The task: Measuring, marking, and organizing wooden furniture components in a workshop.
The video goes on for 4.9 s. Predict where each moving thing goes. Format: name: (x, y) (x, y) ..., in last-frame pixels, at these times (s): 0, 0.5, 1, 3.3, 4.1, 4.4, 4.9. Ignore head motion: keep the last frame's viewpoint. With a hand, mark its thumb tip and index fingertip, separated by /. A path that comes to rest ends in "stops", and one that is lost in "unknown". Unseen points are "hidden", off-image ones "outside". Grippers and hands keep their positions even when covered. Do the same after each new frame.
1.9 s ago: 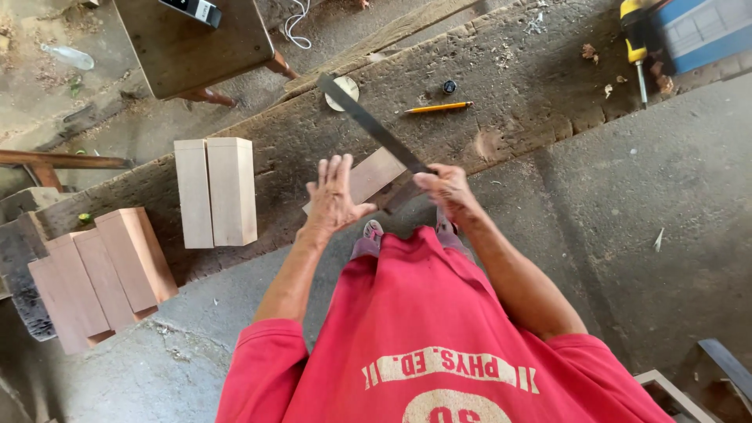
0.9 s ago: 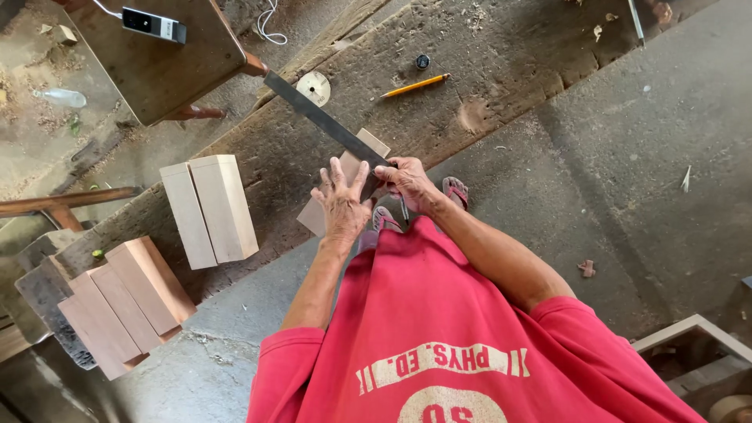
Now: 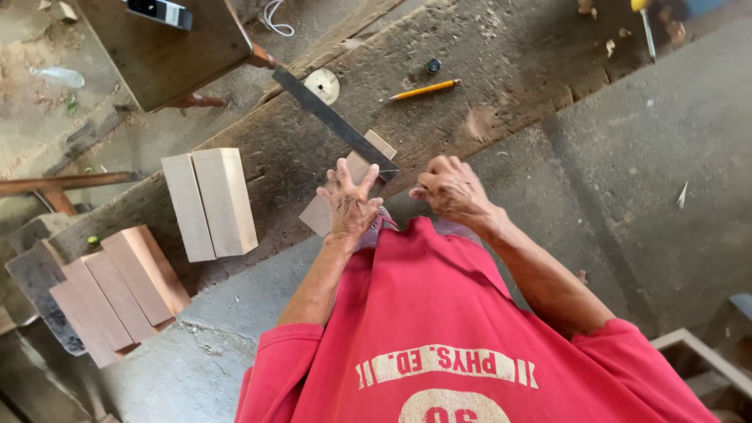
try square with dark steel blade: (344, 132) (344, 124) (343, 122) hidden (624, 150) (625, 146) (493, 60)
slim gray marking pen: (398, 169) (390, 144) hidden hidden (643, 240) (653, 242) (537, 165)
rectangular wooden block: (348, 183) (344, 187) (345, 183) (260, 143) stops
reddish rectangular wooden block: hidden outside outside outside outside (389, 64) (354, 114)
left hand: (380, 202)/(376, 166) (379, 202)/(379, 166) (382, 196)/(382, 161) outside (432, 46)/outside (362, 119)/(360, 83) (361, 150)/(352, 120)
right hand: (411, 191)/(422, 187) (393, 148)/(390, 134) (411, 156)/(417, 167) unknown

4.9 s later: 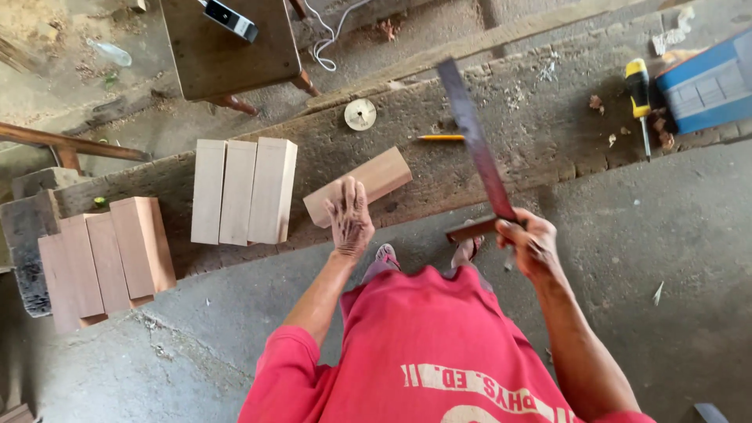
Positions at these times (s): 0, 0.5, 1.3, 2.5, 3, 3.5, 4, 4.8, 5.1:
try square with dark steel blade: (484, 162) (377, 150) (376, 147) (374, 148) (366, 146) (373, 146) (375, 146) (383, 171) (378, 164)
slim gray marking pen: (510, 258) (413, 239) (410, 240) (466, 271) (439, 223) (411, 171) (433, 221) (435, 243) (424, 241)
reddish rectangular wooden block: (357, 187) (361, 197) (364, 193) (358, 196) (355, 194) (351, 199) (352, 196) (365, 202) (369, 205)
left hand: (359, 211)/(356, 184) (393, 229)/(386, 176) (378, 222)/(391, 187) (382, 224)/(390, 192) (378, 220)/(384, 187) (379, 223)/(390, 192) (378, 219)/(390, 189) (368, 228)/(358, 203) (403, 235)/(390, 186)
right hand: (501, 224)/(499, 218) (396, 199)/(397, 201) (398, 192)/(397, 195) (474, 233)/(468, 248) (466, 218)/(472, 226) (408, 173)/(412, 163) (421, 195)/(422, 200) (423, 212)/(419, 212) (416, 205)/(410, 207)

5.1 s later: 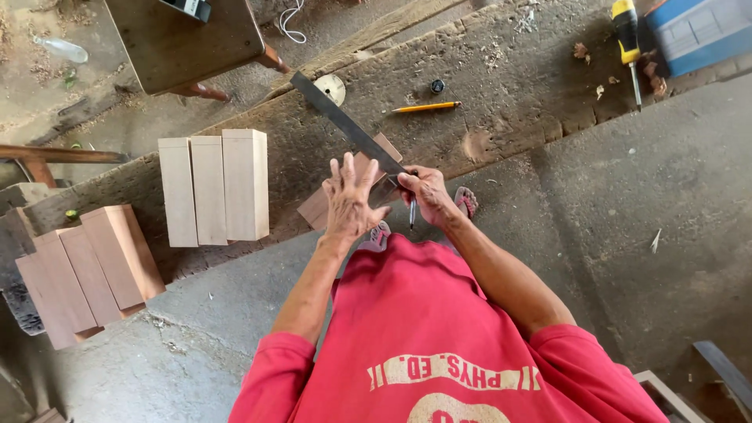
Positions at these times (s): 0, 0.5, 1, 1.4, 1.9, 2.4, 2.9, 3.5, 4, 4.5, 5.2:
try square with dark steel blade: (356, 134) (359, 125) (351, 126) (359, 120) (358, 121) (360, 119) (507, 103) (578, 155) (571, 157) (561, 159) (551, 153)
slim gray marking pen: (412, 211) (411, 206) (411, 167) (411, 131) (401, 140) (426, 188) (525, 215) (571, 258) (577, 256) (572, 255) (564, 248)
reddish rectangular wooden block: (349, 182) (352, 181) (347, 182) (353, 178) (354, 183) (354, 177) (366, 161) (382, 148) (362, 175) (365, 178) (343, 157)
left hand: (390, 209)/(370, 158) (381, 199)/(386, 163) (382, 198)/(381, 163) (381, 193)/(392, 161) (380, 193)/(392, 162) (381, 194)/(390, 161) (376, 171)/(345, 136) (377, 151)/(381, 152) (324, 178)/(374, 137) (324, 180)/(375, 143) (326, 151)/(332, 164)
right hand: (400, 175)/(395, 178) (399, 167)/(394, 170) (430, 171)/(435, 169) (411, 134)/(411, 124) (403, 144)/(402, 134) (418, 161)/(420, 169) (524, 164)/(526, 160) (587, 214)/(590, 213) (589, 211)/(590, 207) (583, 209)/(584, 206) (575, 203)/(575, 201)

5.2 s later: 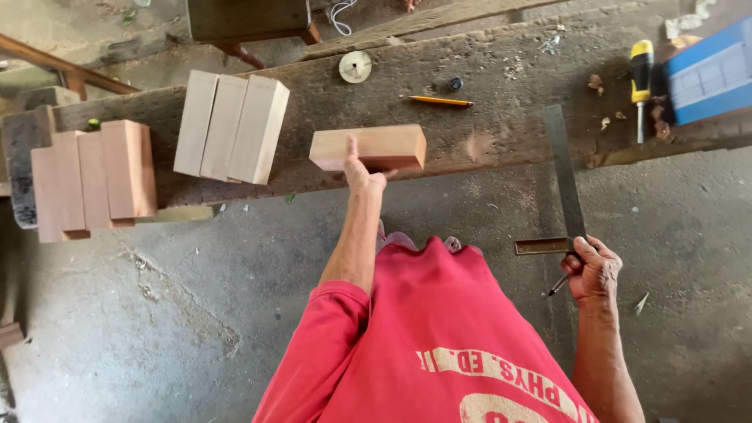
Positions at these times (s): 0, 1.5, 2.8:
try square with dark steel blade: (566, 188) (501, 161) outside
slim gray marking pen: (560, 283) (506, 254) outside
left hand: (353, 137)/(356, 154) (374, 164)/(361, 124) outside
right hand: (580, 241)/(581, 239) (518, 212)/(514, 205) outside

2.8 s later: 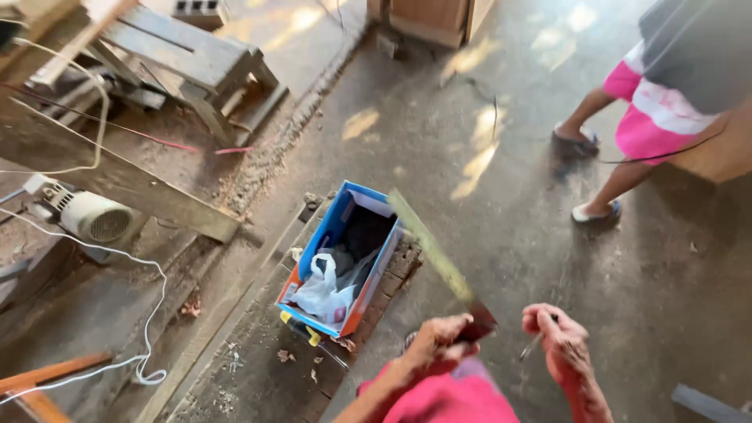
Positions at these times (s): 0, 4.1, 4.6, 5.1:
try square with dark steel blade: (444, 266) hidden hidden outside
slim gray marking pen: (535, 342) outside outside outside
right hand: (543, 321)/(532, 316) outside outside outside

